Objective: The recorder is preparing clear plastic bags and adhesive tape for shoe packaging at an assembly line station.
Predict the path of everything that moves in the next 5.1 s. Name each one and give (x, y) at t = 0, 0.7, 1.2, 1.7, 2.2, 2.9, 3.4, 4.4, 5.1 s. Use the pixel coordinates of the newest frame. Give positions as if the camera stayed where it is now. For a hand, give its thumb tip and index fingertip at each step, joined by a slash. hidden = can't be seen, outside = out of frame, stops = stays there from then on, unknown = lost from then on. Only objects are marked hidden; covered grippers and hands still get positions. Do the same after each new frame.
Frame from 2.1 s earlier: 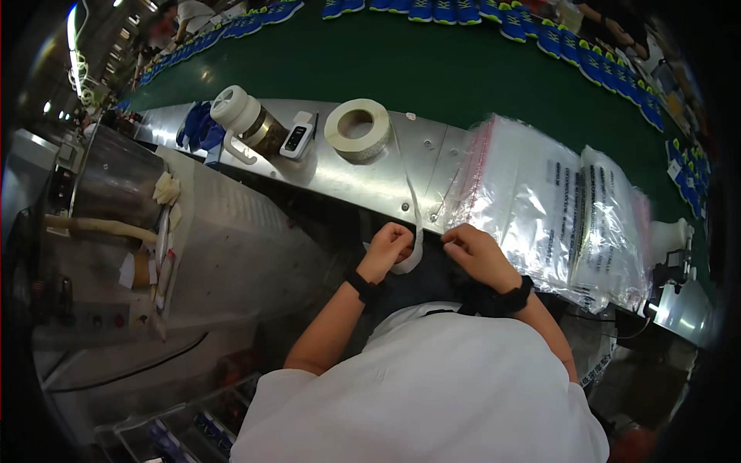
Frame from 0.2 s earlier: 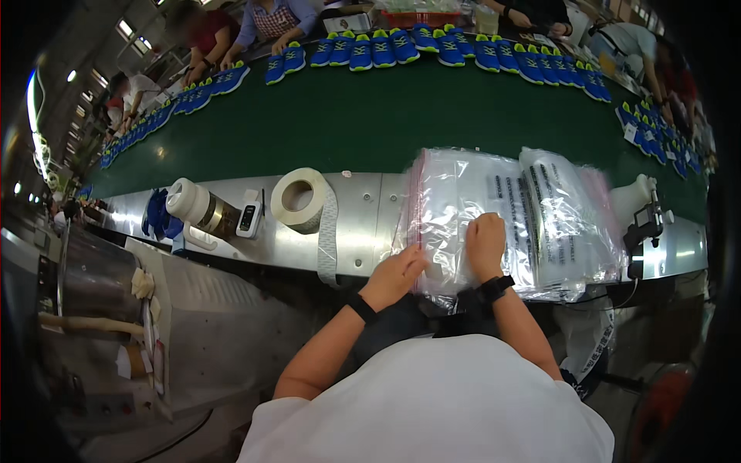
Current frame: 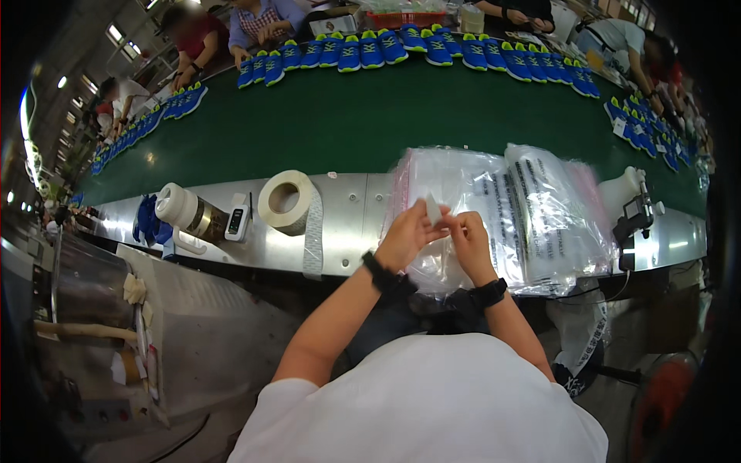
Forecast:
clear printed plastic bag: (457, 220) (461, 218) (554, 225) (555, 212) (555, 212) (555, 212) (555, 212) hidden hidden
clear printed plastic bag: hidden hidden (454, 223) (454, 223) (454, 223) (452, 217) (454, 218) (560, 218) (543, 211)
left hand: (420, 206)/(439, 213) (413, 220)/(420, 221) (303, 284)/(299, 274) (361, 263)/(370, 260) (361, 258)/(362, 254) (411, 279)/(408, 261) (427, 213)/(443, 219) (283, 285)/(280, 280) (351, 270)/(361, 269)
right hand: (457, 223)/(458, 227) (443, 254)/(443, 244) (603, 265)/(602, 265) (387, 263)/(384, 265) (367, 254)/(369, 257) (432, 240)/(441, 235) (459, 232)/(459, 233) (602, 254)/(599, 257) (361, 267)/(359, 269)

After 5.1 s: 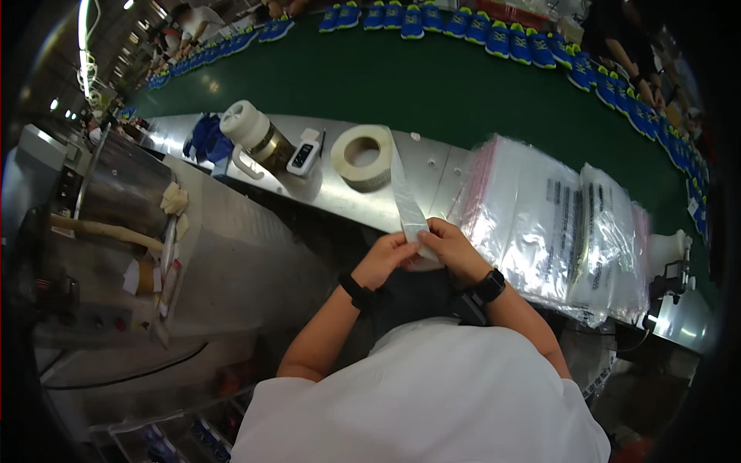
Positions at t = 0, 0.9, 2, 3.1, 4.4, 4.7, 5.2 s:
clear printed plastic bag: (521, 220) (521, 220) (521, 220) (521, 218) (529, 219) (609, 251) (614, 244)
small white label: hidden hidden hidden (471, 221) (478, 195) (464, 219) (458, 222)
left hand: (413, 238)/(423, 240) (429, 276)/(428, 269) (403, 266)/(407, 249) (457, 219)/(470, 214) (469, 190)/(494, 206) (452, 213)/(476, 225) (445, 217)/(466, 233)
right hand: (426, 237)/(421, 239) (442, 269)/(442, 271) (445, 261)/(446, 261) (492, 230)/(501, 230) (555, 234)/(551, 227) (631, 291)/(638, 291) (506, 235)/(515, 232)

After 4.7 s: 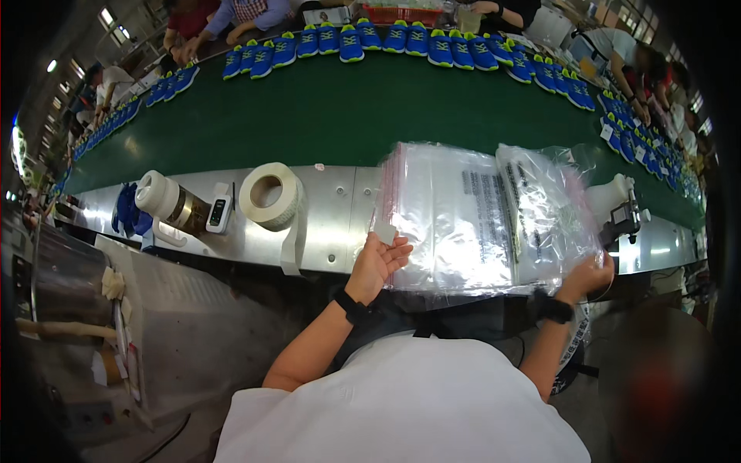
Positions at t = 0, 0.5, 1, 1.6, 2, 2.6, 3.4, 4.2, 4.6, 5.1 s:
clear printed plastic bag: (446, 216) (443, 218) (447, 216) (447, 217) (518, 206) (544, 212) stops
left hand: (371, 232)/(399, 236) (366, 238)/(391, 247) (378, 221)/(397, 236) (445, 205)/(454, 214) (299, 259)/(311, 254) (316, 287)/(313, 281) (338, 279)/(346, 286) (349, 261)/(357, 257) (354, 259)/(360, 260) (360, 255)/(365, 257)
right hand: (582, 249)/(589, 247) (433, 238)/(441, 232) (447, 237)/(451, 238) (440, 254)/(446, 229) (545, 208)/(538, 208) (565, 241)/(562, 245) (370, 285)/(367, 281) (381, 266)/(385, 264) (366, 265)/(371, 263) (366, 260)/(371, 257)

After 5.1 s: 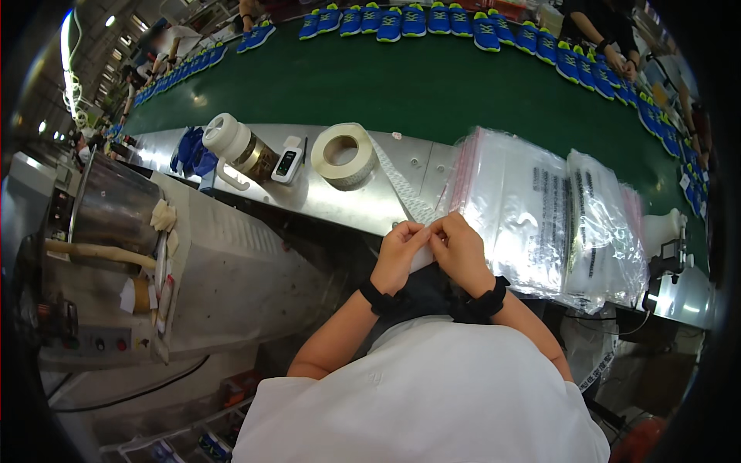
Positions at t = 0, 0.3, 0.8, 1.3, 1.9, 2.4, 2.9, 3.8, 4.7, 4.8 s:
clear printed plastic bag: (509, 211) (509, 211) (509, 211) (509, 211) (509, 211) (511, 210) (514, 208) (519, 209) (585, 209) (602, 216)
small white label: hidden hidden hidden hidden (376, 226) (449, 208) (442, 204) hidden hidden hidden
small white label: hidden hidden hidden hidden (397, 215) (471, 203) (469, 201) (512, 211) (468, 221) (465, 222)
left hand: (425, 230)/(429, 233) (425, 231)/(428, 236) (396, 220)/(420, 215) (399, 246)/(406, 232) (366, 226)/(384, 216) (437, 204)/(458, 198) (426, 203)/(456, 199) (471, 181)/(505, 201) (454, 211)/(472, 220) (453, 212)/(471, 219)
right hand: (430, 236)/(436, 234) (435, 236)/(440, 235) (435, 245)/(437, 246) (424, 229)/(426, 232) (446, 241)/(448, 246) (488, 220)/(499, 214) (500, 216)/(508, 214) (511, 224)/(512, 225) (607, 237)/(599, 234) (627, 248)/(619, 247)

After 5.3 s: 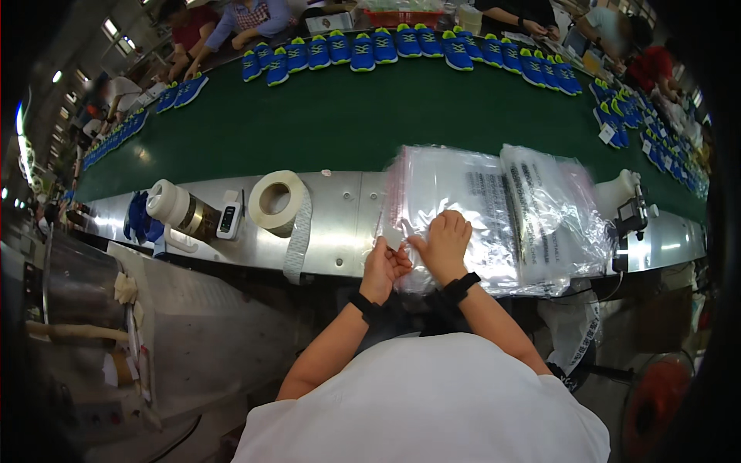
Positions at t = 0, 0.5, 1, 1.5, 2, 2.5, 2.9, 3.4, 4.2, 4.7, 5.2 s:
roll of white adhesive labels: (279, 203) (279, 203) (279, 203) (279, 203) (274, 203) (267, 217) (272, 201) (280, 199) (283, 192) stops
clear printed plastic bag: (452, 218) (447, 217) (447, 221) (552, 197) (550, 210) stops
small white label: (393, 240) (430, 213) hidden hidden hidden hidden hidden hidden hidden hidden hidden
small white label: hidden hidden hidden hidden hidden hidden hidden hidden (434, 295) (426, 269) (439, 213)
left hand: (378, 236)/(402, 246) (413, 202)/(437, 216) (444, 196)/(456, 208) (279, 264)/(272, 259) (332, 267)/(334, 270) (295, 227)/(305, 225) (365, 299)/(365, 292) (370, 296)/(371, 295) (421, 289)/(415, 259) (415, 268)/(399, 231) (426, 207)/(436, 207)
right hand: (414, 237)/(436, 222) (447, 228)/(448, 229) (447, 242)/(454, 219) (587, 218)/(581, 215) (488, 232)/(488, 230) (386, 270)/(390, 277) (391, 295)/(400, 294) (379, 292)/(384, 293) (415, 239)/(433, 230) (413, 232)/(427, 222) (448, 227)/(450, 225)

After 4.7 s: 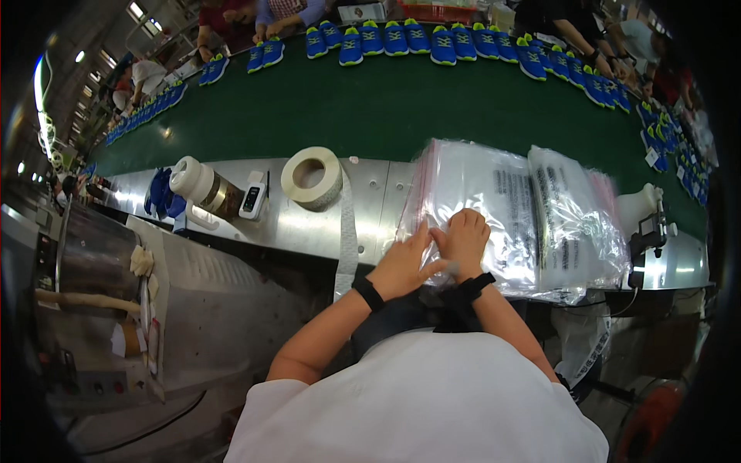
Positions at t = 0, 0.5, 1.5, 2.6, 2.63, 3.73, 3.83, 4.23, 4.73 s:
clear printed plastic bag: (477, 216) (475, 215) (478, 222) (480, 220) (481, 221) (582, 228) stops
small white label: (450, 267) (470, 213) hidden hidden hidden hidden hidden hidden hidden
left hand: (440, 265)/(428, 226) (458, 205)/(467, 206) (402, 215)/(421, 219) (445, 183)/(458, 189) (433, 184)/(446, 188) (385, 266)/(388, 258) (402, 261)/(405, 253) (522, 201)/(521, 198) (518, 191)/(515, 160)
right hand: (441, 228)/(456, 220) (475, 227)/(478, 226) (468, 245)/(467, 240) (480, 247)/(478, 243) (501, 238)/(498, 236) (627, 266)/(637, 272) (627, 259)/(637, 263) (629, 260)/(642, 262) (623, 264)/(643, 260)

